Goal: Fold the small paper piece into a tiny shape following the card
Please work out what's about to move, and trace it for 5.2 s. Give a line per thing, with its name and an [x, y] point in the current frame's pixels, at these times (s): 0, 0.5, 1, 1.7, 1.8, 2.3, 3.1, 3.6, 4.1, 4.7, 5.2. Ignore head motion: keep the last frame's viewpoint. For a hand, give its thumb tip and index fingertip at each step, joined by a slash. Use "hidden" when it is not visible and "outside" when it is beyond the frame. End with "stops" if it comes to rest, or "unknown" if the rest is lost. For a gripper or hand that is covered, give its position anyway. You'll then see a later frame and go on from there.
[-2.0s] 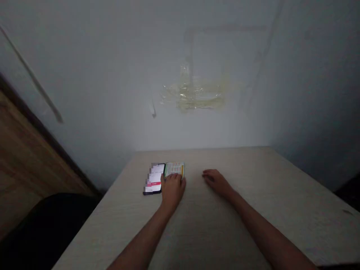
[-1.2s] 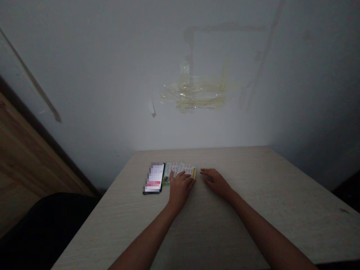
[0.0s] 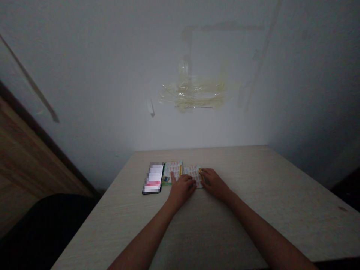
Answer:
left hand: [196, 186]/[197, 183] [197, 186]/[199, 181] [196, 186]/[199, 181] [196, 189]/[198, 182] [195, 188]/[198, 183] [196, 188]/[198, 183] [195, 185]/[195, 180] [193, 180]/[194, 171] [193, 182]/[194, 181] [195, 184]/[198, 181] [196, 187]/[201, 183]
right hand: [202, 181]/[198, 173] [201, 183]/[197, 174] [201, 183]/[201, 169] [204, 191]/[200, 174] [205, 191]/[200, 175] [205, 190]/[200, 175] [206, 181]/[202, 181] [205, 175]/[203, 175] [204, 176]/[203, 171] [206, 178]/[202, 177] [206, 177]/[202, 172]

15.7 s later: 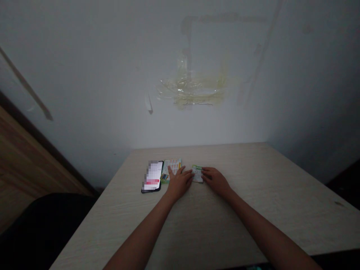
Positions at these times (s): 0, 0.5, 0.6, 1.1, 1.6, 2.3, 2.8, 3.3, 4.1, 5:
left hand: [192, 179]/[196, 176] [193, 178]/[196, 176] [193, 179]/[196, 175] [194, 179]/[197, 174] [194, 179]/[197, 174] [194, 179]/[197, 174] [195, 176]/[197, 174] [195, 176]/[197, 173] [194, 177]/[197, 172] [201, 181]/[197, 172]
right hand: [203, 176]/[200, 171] [203, 176]/[201, 171] [204, 176]/[201, 171] [204, 175]/[204, 175] [205, 170]/[204, 169] [205, 170]/[204, 166] [204, 172]/[203, 171] [204, 173]/[203, 171] [206, 180]/[203, 172] [207, 177]/[205, 177]

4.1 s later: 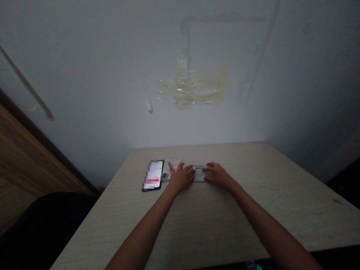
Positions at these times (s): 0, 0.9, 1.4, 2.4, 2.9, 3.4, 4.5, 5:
left hand: [194, 176]/[197, 171] [201, 179]/[197, 171] stops
right hand: [206, 179]/[203, 171] [207, 176]/[205, 176] [206, 170]/[205, 170] [205, 168]/[204, 165] [204, 170]/[204, 168] [205, 174]/[204, 168] [207, 180]/[204, 169] [207, 175]/[205, 175]

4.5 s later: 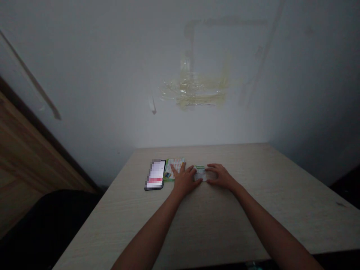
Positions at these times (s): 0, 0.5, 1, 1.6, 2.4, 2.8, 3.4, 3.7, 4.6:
right hand: [208, 181]/[205, 170] [209, 176]/[207, 176] [208, 172]/[205, 171] [207, 169]/[204, 167] [207, 170]/[205, 167] [206, 170]/[206, 167] [207, 173]/[207, 167] [207, 176]/[206, 167] [208, 180]/[206, 169]

